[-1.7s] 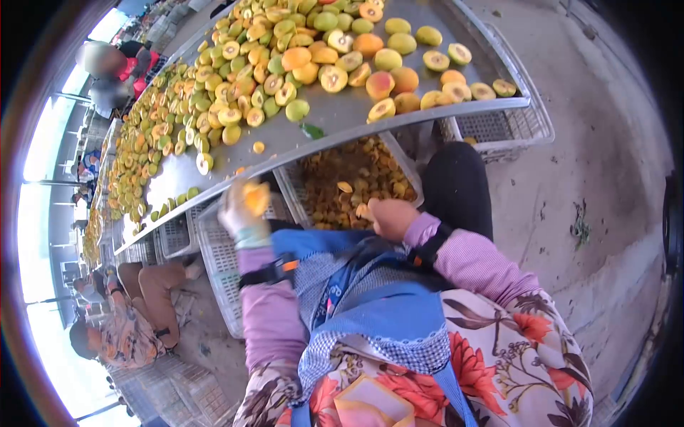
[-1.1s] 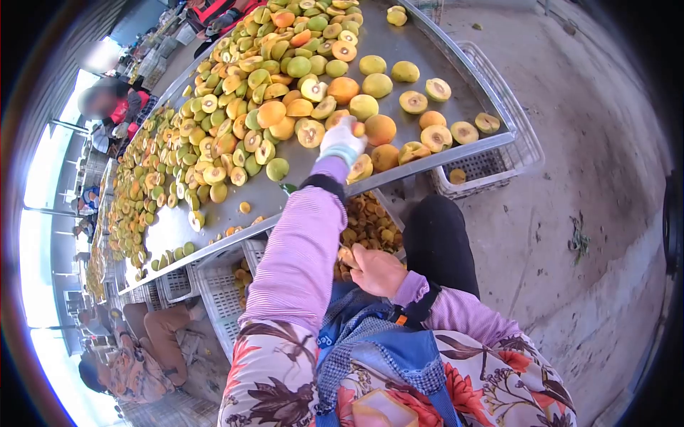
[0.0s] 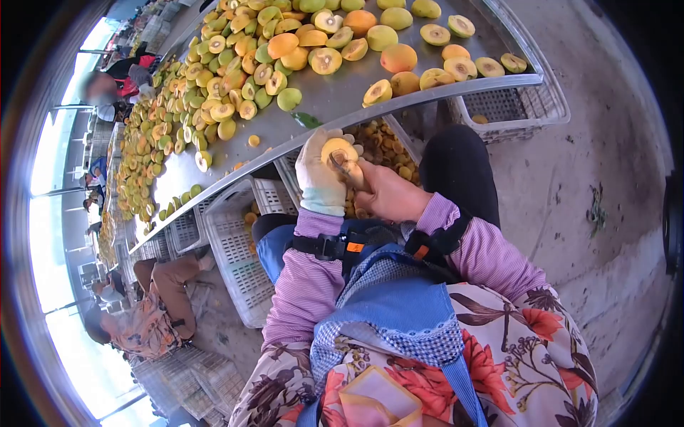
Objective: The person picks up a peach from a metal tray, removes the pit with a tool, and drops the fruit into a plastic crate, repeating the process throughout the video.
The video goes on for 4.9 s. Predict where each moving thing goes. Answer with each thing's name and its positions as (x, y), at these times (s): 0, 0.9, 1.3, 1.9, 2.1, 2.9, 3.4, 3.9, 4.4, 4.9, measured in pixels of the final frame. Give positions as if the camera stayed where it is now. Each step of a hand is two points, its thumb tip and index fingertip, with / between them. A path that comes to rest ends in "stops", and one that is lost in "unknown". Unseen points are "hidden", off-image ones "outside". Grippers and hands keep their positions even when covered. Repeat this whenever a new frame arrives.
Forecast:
wooden-handled pitting tool: (352, 173) (355, 192) (351, 202) (356, 195) (362, 190) (349, 182) (342, 178) (346, 185) (341, 196) (352, 201)
red-blushed peach half: (339, 155) (343, 173) (343, 181) hidden hidden hidden hidden hidden hidden hidden
yellow peach half: (377, 93) (377, 93) (377, 93) (377, 93) (382, 88) (319, 170) (328, 163) (336, 167) (332, 171) hidden
left hand: (313, 133)/(333, 133) (332, 146)/(348, 156) (330, 149)/(351, 161) (313, 105)/(300, 96) (388, 93)/(371, 80) (289, 163)/(319, 153) (296, 159)/(322, 150) (312, 137)/(340, 154) (304, 142)/(337, 152) (261, 148)/(253, 142)
right hand: (359, 197)/(355, 180) (358, 216)/(358, 212) (358, 227)/(360, 221) (368, 210)/(372, 199) (376, 204)/(380, 193) (346, 201)/(353, 187) (346, 201)/(353, 186) (353, 205)/(352, 190) (348, 216)/(352, 214) (365, 218)/(366, 209)

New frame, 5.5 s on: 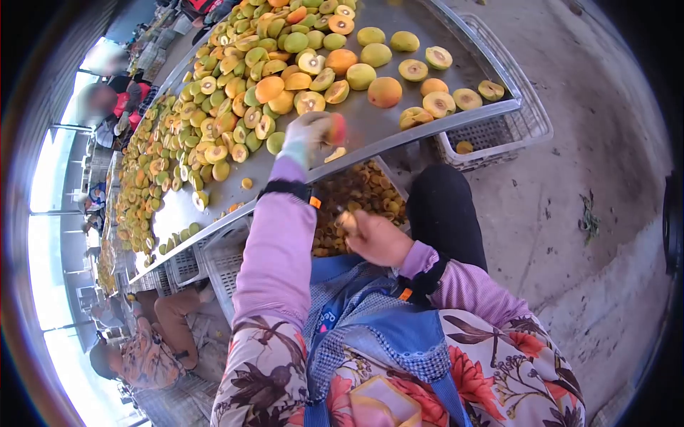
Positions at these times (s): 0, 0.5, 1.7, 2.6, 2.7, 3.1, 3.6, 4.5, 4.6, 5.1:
wooden-handled pitting tool: (347, 221) (333, 217) (329, 226) (334, 222) (337, 226) (335, 234) (334, 237) (323, 257) (331, 248) (343, 234)
orange-red peach half: (335, 129) (319, 204) (314, 222) (316, 217) (316, 220) (321, 229) (323, 232) (307, 222) (285, 226) hidden
left hand: (329, 120)/(330, 118) (285, 193)/(313, 184) (288, 206)/(316, 202) (300, 212)/(311, 204) (304, 218)/(314, 208) (300, 225)/(315, 214) (297, 219)/(315, 216) (280, 209)/(300, 203) (254, 218)/(268, 209) (401, 120)/(392, 98)
right hand: (349, 240)/(356, 232) (332, 236)/(345, 223) (337, 244)/(343, 230) (342, 244)/(345, 230) (344, 245)/(345, 233) (343, 255)/(340, 240) (344, 257)/(342, 240) (329, 269)/(337, 267) (337, 271)/(341, 268) (354, 241)/(353, 232)

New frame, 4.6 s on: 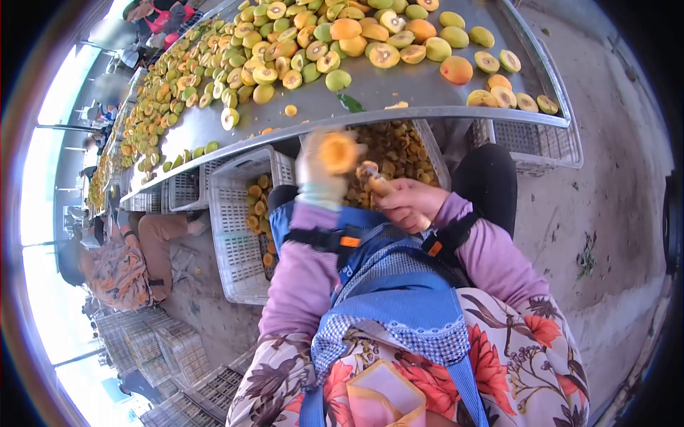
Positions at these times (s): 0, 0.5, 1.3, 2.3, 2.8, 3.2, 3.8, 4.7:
wooden-handled pitting tool: (382, 187) (391, 180) (405, 140) (400, 137) (394, 150) (400, 160) (395, 177) (381, 174)
yellow peach half: (482, 99) (482, 99) (404, 116) (388, 124) (392, 129) (396, 136) (386, 154) hidden
left hand: (309, 134)/(325, 131) (477, 95)/(471, 75) (379, 113)/(391, 107) (368, 109)/(384, 106) (379, 98)/(395, 113) (392, 107)/(400, 121) (374, 124)/(388, 135) (349, 82)/(341, 70)
right hand: (381, 212)/(384, 211) (401, 189)/(400, 181) (401, 154)/(414, 146) (398, 154)/(406, 142) (394, 172)/(398, 162) (393, 181)/(397, 180) (384, 194)/(387, 196) (386, 188)/(392, 179)

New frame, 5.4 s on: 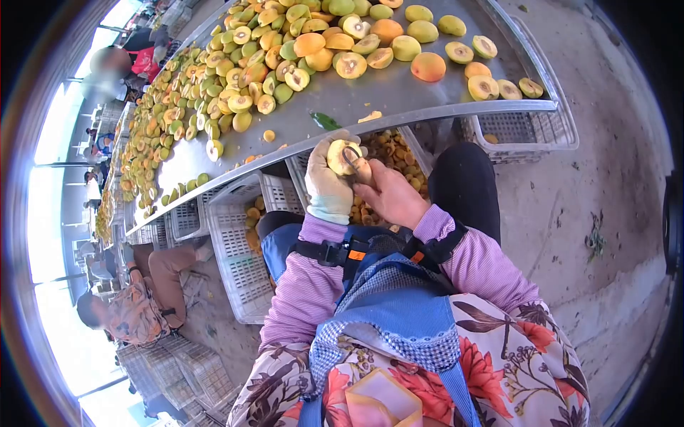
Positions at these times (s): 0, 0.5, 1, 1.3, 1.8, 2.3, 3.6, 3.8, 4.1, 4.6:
wooden-handled pitting tool: (360, 169) (356, 174) (360, 185) (363, 195) (362, 213) hidden (360, 175) (356, 178) (361, 186) (363, 189)
green peach half: (343, 157) (344, 160) (348, 166) (351, 175) hidden hidden hidden hidden hidden hidden
large orange peach half: (427, 67) (427, 67) (427, 67) (427, 67) (427, 67) (439, 64) (348, 169) (344, 169) (349, 175) (353, 173)
left hand: (321, 142)/(345, 135) (317, 146)/(343, 145) (333, 144)/(353, 153) (339, 149)/(360, 165) (248, 182)/(242, 176) (442, 77)/(448, 58) (323, 155)/(337, 145) (322, 154)/(331, 146) (333, 153)/(349, 148) (349, 150)/(355, 147)
right hand: (358, 187)/(368, 177) (363, 198)/(363, 183) (362, 210)/(358, 205) (363, 213)/(367, 208) (370, 234)/(371, 222) (383, 198)/(386, 189) (359, 195)/(369, 184) (360, 202)/(363, 188) (368, 207)/(368, 192) (368, 212)/(365, 201)

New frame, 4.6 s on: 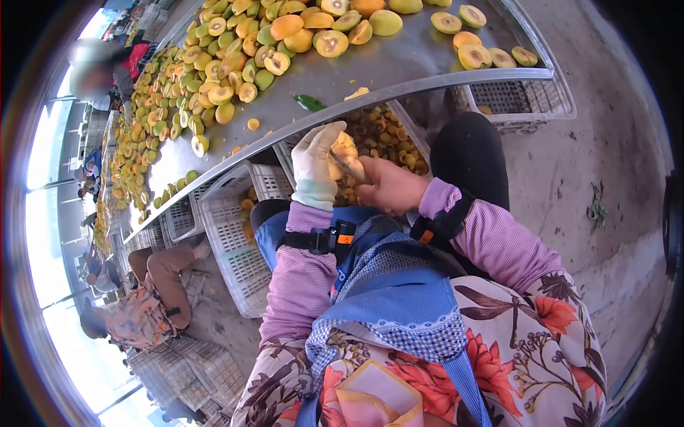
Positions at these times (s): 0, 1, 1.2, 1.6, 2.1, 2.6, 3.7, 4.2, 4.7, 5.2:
wooden-handled pitting tool: (354, 170) (358, 174) (353, 163) (355, 170) (356, 169) (356, 169) (356, 177) (372, 158) (362, 168) (371, 171)
large orange peach half: (342, 154) (338, 149) (347, 145) (345, 152) (349, 148) (351, 150) (336, 162) (241, 189) hidden hidden
left hand: (336, 129)/(342, 126) (345, 139)/(342, 130) (334, 126)/(338, 128) (333, 133)/(336, 133) (340, 126)/(344, 130) (341, 123)/(343, 129) (338, 148)/(339, 140) (224, 176)/(223, 174) (348, 153)/(351, 149) (359, 156)/(358, 147)
right hand: (361, 194)/(358, 182) (361, 199)/(355, 194) (360, 189)/(358, 179) (355, 195)/(359, 181) (356, 193)/(359, 190) (356, 193)/(359, 191) (354, 197)/(361, 189) (373, 174)/(381, 162) (375, 187)/(374, 175) (387, 182)/(386, 171)

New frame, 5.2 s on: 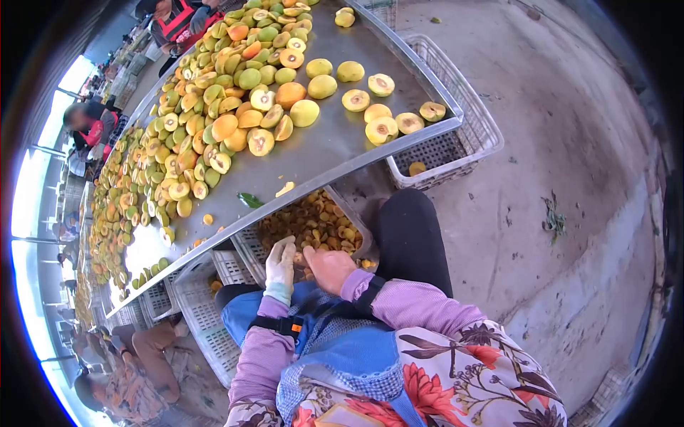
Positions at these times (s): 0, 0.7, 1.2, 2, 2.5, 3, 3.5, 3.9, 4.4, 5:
wooden-handled pitting tool: (301, 257) (375, 99) (273, 81) (184, 82) (212, 88) (243, 73) (305, 193) (306, 259) (266, 258) (270, 260)
heap of peach halves: (235, 101) (235, 101) (235, 101) (233, 140) (253, 149) (271, 143) (257, 150) stops
large yellow peach half: hidden hidden hidden hidden hidden hidden hidden (210, 156) (251, 249) (261, 246)
left hand: (291, 246)/(290, 237) (169, 224)/(164, 224) (176, 196)/(171, 192) (158, 126)/(160, 118) (194, 117)/(194, 107) (220, 121)/(226, 110) (246, 168)/(227, 146) (225, 161)/(214, 154) (221, 245)/(240, 229) (236, 235)/(252, 228)
right hand: (316, 265)/(314, 256) (375, 111)/(386, 105) (319, 126)/(327, 114) (187, 88)/(194, 87) (217, 97)/(215, 99) (249, 76)/(252, 70) (295, 202)/(300, 203) (297, 264)/(304, 270) (267, 272)/(278, 264) (267, 276)/(273, 266)

